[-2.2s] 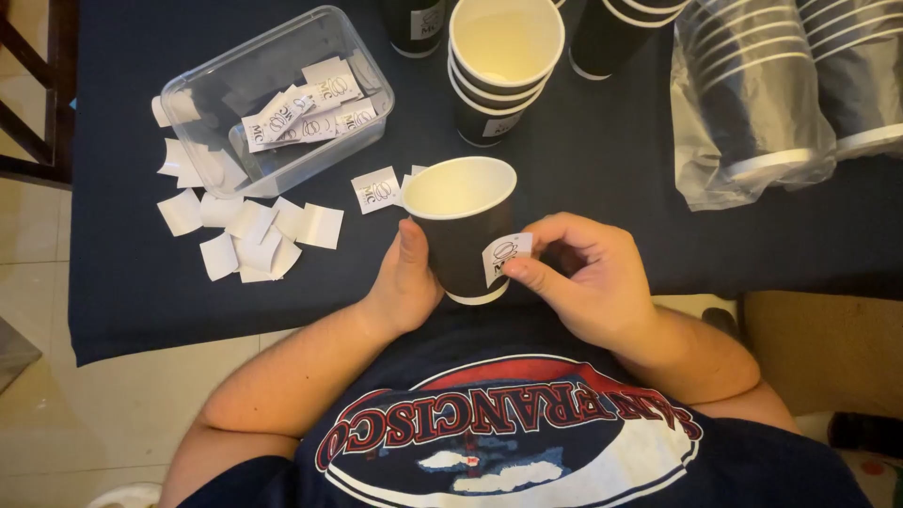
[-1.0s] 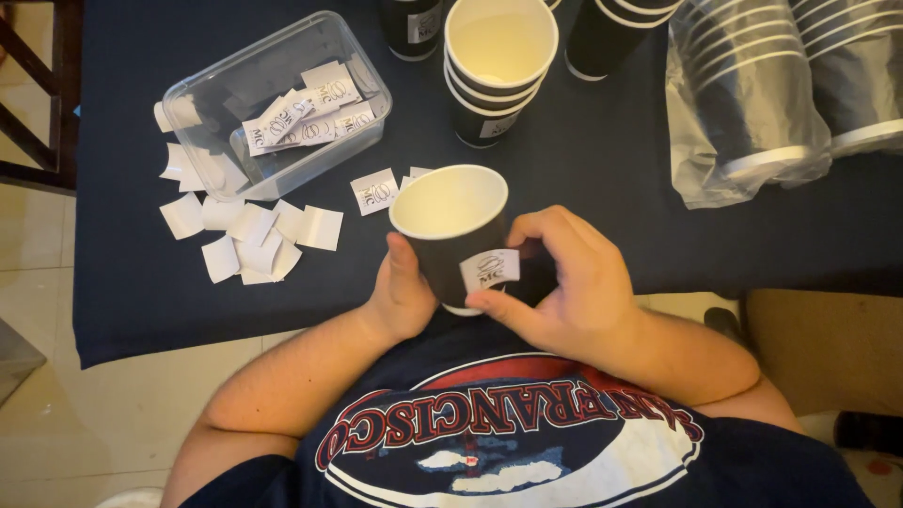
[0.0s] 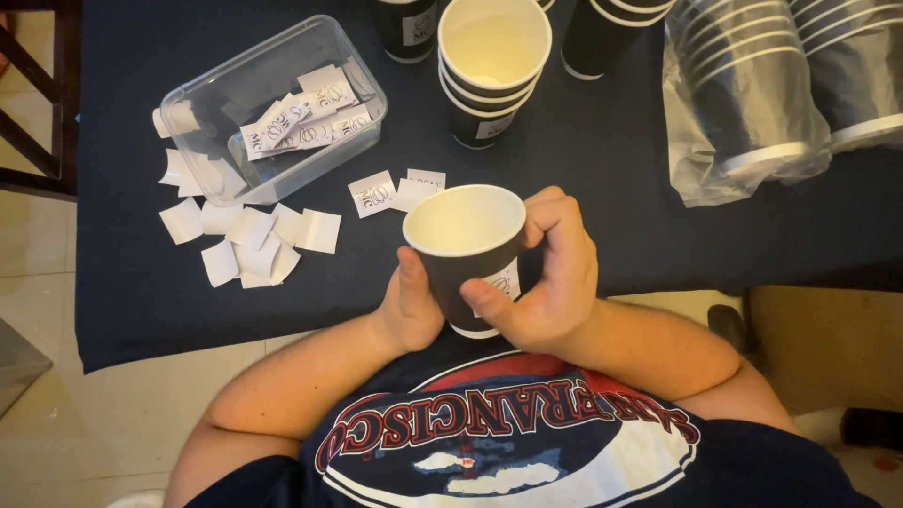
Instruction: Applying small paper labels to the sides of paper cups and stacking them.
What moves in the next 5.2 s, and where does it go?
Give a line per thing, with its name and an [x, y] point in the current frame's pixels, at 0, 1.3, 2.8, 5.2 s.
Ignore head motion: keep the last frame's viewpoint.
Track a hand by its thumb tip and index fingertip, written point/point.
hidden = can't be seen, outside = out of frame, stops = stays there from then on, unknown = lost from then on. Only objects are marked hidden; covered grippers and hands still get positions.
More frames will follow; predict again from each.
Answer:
black paper cup: [467, 258] outside [496, 24] hidden
white logo label: [499, 285] [515, 0] hidden hidden
stack of black paper cups: [607, 31] [607, 31] [607, 31] [628, 1]
left hand: [405, 247]/[484, 226] [499, 6]/outside [277, 220]/[286, 225] unknown
right hand: [470, 290]/[530, 251] [500, 260]/[523, 249] [484, 257]/[506, 250] [580, 22]/outside

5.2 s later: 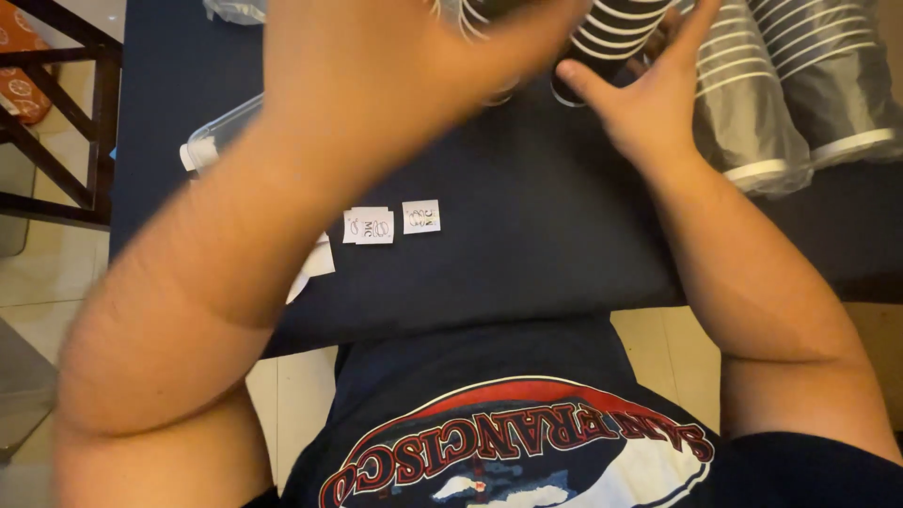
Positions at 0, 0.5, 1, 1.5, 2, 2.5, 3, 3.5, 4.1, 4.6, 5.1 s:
stack of black paper cups: hidden hidden [656, 41] [538, 75] [478, 94] [520, 140] stops
stack of black paper cups: [607, 45] [614, 45] [610, 144] [592, 183] [658, 54] [628, 53] [615, 50] stops
white logo label: hidden hidden hidden hidden hidden hidden hidden hidden [451, 251] [481, 275] [485, 283]
white logo label: [368, 226] [368, 226] [368, 226] [368, 226] [368, 226] [368, 226] [368, 226] [386, 234] [404, 242] stops
right hand: [565, 65]/outside [573, 70]/outside [585, 141]/[625, 72] [541, 199]/[613, 63] [584, 80]/outside [578, 87]/outside [524, 364]/[516, 333] [519, 302]/[546, 308] [464, 283]/[462, 236] [484, 282]/[495, 283] [486, 287]/[493, 290]

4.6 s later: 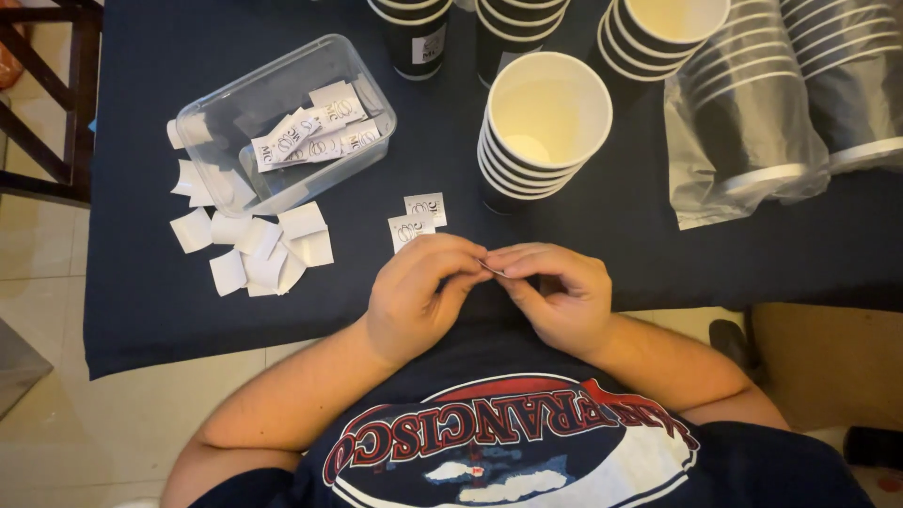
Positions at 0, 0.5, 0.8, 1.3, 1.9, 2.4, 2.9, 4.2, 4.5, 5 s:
white logo label: [491, 268] [495, 277] [497, 280] [494, 283] [493, 284] [495, 291] [494, 294] [498, 295] [497, 301] [501, 314]
left hand: [487, 266]/[480, 270] [483, 264]/[483, 267] [480, 263]/[485, 265] [480, 267]/[483, 270] [479, 275]/[483, 276] [484, 268]/[485, 266] [471, 270]/[482, 276] [487, 279]/[484, 276] [487, 278]/[476, 279] [489, 302]/[483, 298]
right hand: [492, 276]/[504, 276] [496, 281]/[504, 285] [497, 284]/[504, 287] [490, 293]/[503, 293] [494, 296]/[507, 298] [490, 295]/[504, 298] [488, 300]/[500, 301] [493, 296]/[507, 300] [526, 312]/[495, 300] [509, 289]/[490, 274]

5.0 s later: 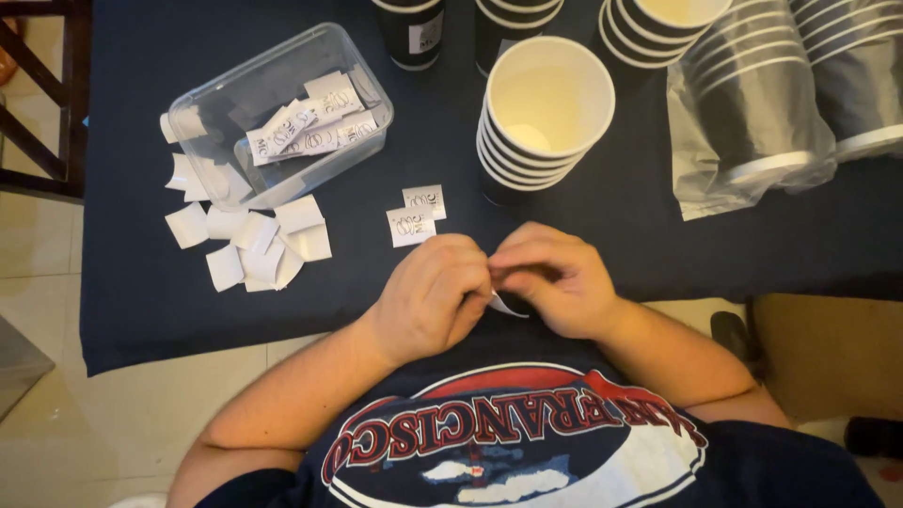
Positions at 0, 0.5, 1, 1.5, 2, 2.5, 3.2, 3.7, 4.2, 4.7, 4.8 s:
stack of black paper cups: [543, 114] [543, 114] [543, 114] [543, 114] [521, 79] [499, 150] [500, 143] [499, 147] [506, 162] [498, 151] [500, 155]
black paper cup: [514, 192] [514, 192] [514, 192] [514, 192] [526, 198] [497, 260] [489, 255] [490, 256] [491, 274] [489, 264] [489, 267]
white logo label: [505, 305] [496, 297] [568, 244] [565, 229] [582, 246] [541, 299] [523, 268] [520, 268] [509, 282] [511, 266] [512, 269]
white label backing paper: hidden [496, 304] [275, 259] [260, 236] stops
left hand: [492, 293]/[486, 289] [493, 278]/[486, 276] [290, 232]/[291, 234] [452, 224]/[414, 138] [543, 205]/[524, 145] [482, 238]/[511, 187] [448, 202]/[508, 185] [456, 222]/[500, 173] [449, 223]/[503, 188] stops
right hand: [513, 280]/[493, 264] [490, 281]/[495, 271] [589, 233]/[600, 228] [572, 229]/[584, 209] [608, 236]/[607, 234] [554, 286]/[555, 279] [521, 266]/[536, 256] [516, 265]/[535, 257] [514, 256]/[547, 258] [490, 259]/[565, 267] [493, 248]/[568, 264]

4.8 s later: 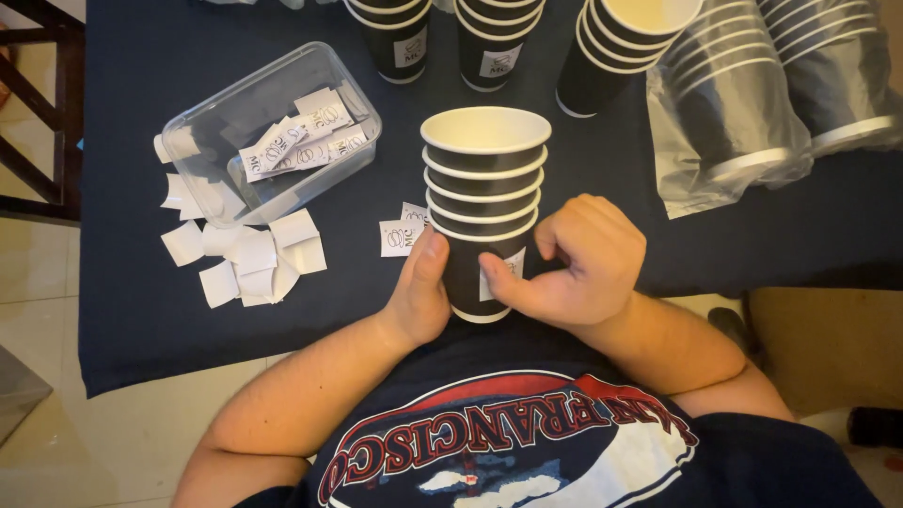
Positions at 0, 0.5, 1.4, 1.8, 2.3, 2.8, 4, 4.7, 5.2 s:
stack of black paper cups: [484, 164] [506, 171] [711, 206] [649, 200] [634, 193] [598, 144] [578, 140] stops
black paper cup: [480, 272] [491, 286] [488, 177] [471, 96] [441, 100] stops
white logo label: [501, 274] [496, 291] hidden hidden [464, 137] stops
white logo label: hidden hidden hidden hidden hidden [421, 215] [426, 210] [470, 253] [487, 282]
left hand: [439, 226]/[488, 194] [433, 228]/[528, 231] [514, 243]/[483, 132] [492, 144]/[441, 37] [515, 227]/[505, 173] [416, 236]/[417, 219] [404, 224]/[430, 225] [451, 244]/[446, 249] [466, 264]/[463, 268]
right hand: [481, 254]/[555, 266] [564, 264]/[571, 180] [741, 258]/[779, 118] [638, 246]/[711, 123] [603, 237]/[676, 135] [547, 203]/[645, 113] [456, 247]/[447, 209] [465, 260]/[460, 250] [479, 282]/[473, 273]

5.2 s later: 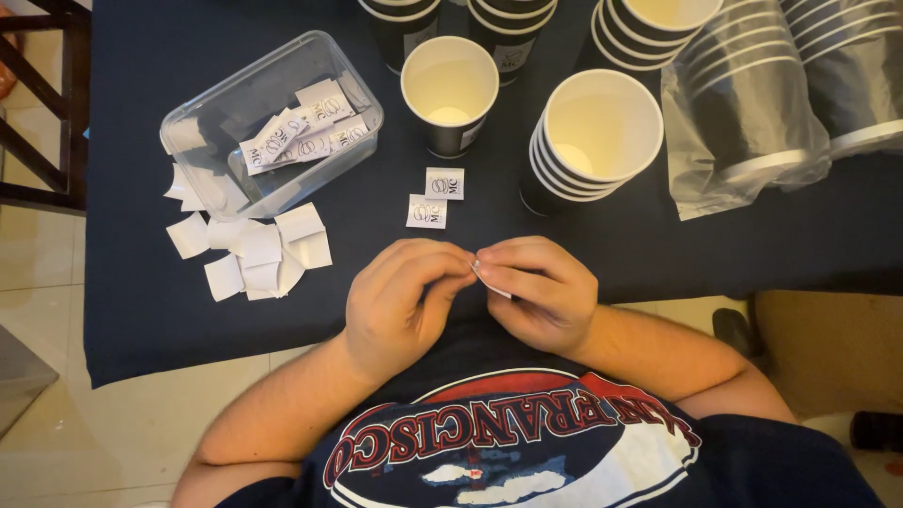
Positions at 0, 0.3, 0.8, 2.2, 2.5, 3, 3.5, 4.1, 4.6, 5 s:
white logo label: [492, 284] [498, 299] [498, 311] [498, 309] [499, 313] [509, 303] [511, 281] [504, 291] stops
left hand: [472, 264]/[469, 268] [476, 279]/[473, 281] [470, 280]/[480, 288] [482, 292]/[484, 295] [475, 295]/[484, 304] [479, 295]/[486, 301] [472, 293]/[485, 289] [475, 302]/[482, 300] [475, 304]/[481, 304] [472, 308]/[477, 311]
right hand: [485, 282]/[479, 273] [486, 292]/[485, 286] [487, 298]/[481, 296] [488, 309]/[485, 306] [490, 313]/[486, 311] [491, 309]/[494, 296] [511, 286]/[503, 271] [501, 296]/[495, 276] stops

